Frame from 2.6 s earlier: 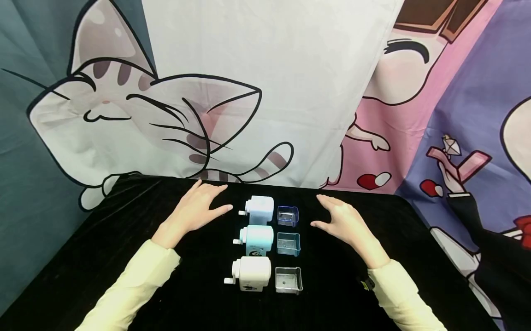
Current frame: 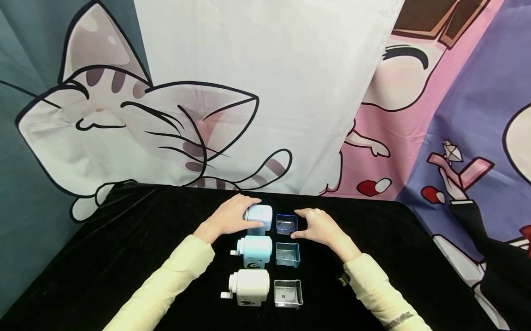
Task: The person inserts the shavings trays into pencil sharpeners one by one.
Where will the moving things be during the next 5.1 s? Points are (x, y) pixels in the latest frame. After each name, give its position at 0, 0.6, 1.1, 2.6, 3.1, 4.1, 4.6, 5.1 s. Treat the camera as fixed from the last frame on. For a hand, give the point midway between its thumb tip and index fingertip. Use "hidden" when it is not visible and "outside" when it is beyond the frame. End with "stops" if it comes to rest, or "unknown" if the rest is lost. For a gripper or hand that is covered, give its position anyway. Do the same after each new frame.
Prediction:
right hand: (294, 225) (291, 226) (290, 226) (289, 226) (287, 227) (281, 228) stops

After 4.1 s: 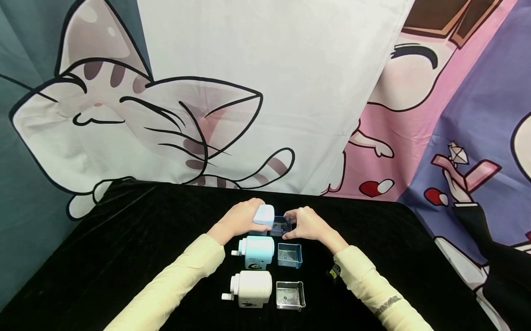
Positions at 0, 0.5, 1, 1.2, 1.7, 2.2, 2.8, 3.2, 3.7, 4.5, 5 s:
right hand: (283, 229) (280, 229) (279, 228) (278, 228) (276, 228) stops

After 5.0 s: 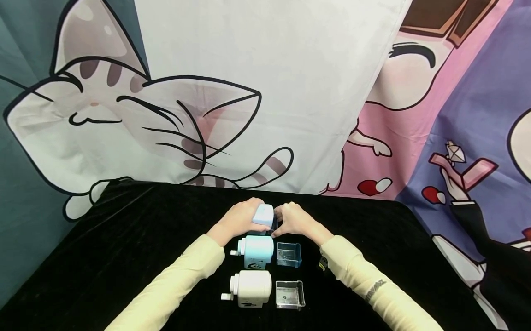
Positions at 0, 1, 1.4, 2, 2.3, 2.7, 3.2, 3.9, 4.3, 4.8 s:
left hand: (266, 218) (266, 218) (265, 218) (265, 218) (265, 219) (265, 219) (266, 219) (263, 211) (259, 207) (263, 214)

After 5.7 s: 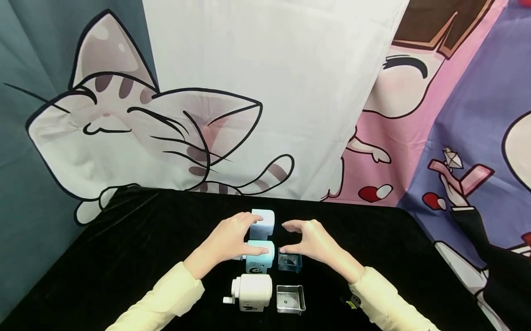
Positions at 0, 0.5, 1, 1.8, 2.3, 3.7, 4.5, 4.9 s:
left hand: (263, 235) (263, 246) (265, 253) (266, 257) stops
right hand: (281, 239) (287, 252) (292, 258) (295, 261) (293, 261) (288, 264) (285, 265) (282, 264)

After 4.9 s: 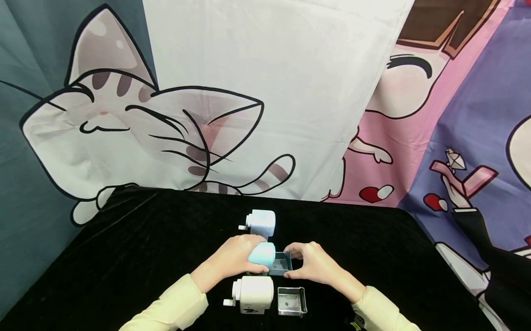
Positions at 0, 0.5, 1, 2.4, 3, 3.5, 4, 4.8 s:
right hand: (284, 266) (281, 266) (278, 266) (273, 265) stops

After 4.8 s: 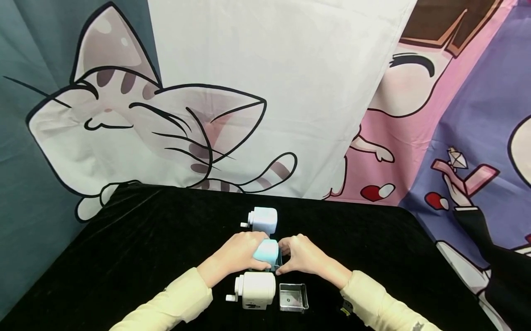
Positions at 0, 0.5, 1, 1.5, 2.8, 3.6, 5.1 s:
left hand: (268, 256) (268, 256) (268, 256) (267, 255) (268, 256) (268, 252) (253, 251)
right hand: (275, 263) (273, 263) (272, 265) (271, 263) (269, 263) (271, 261) (289, 258)

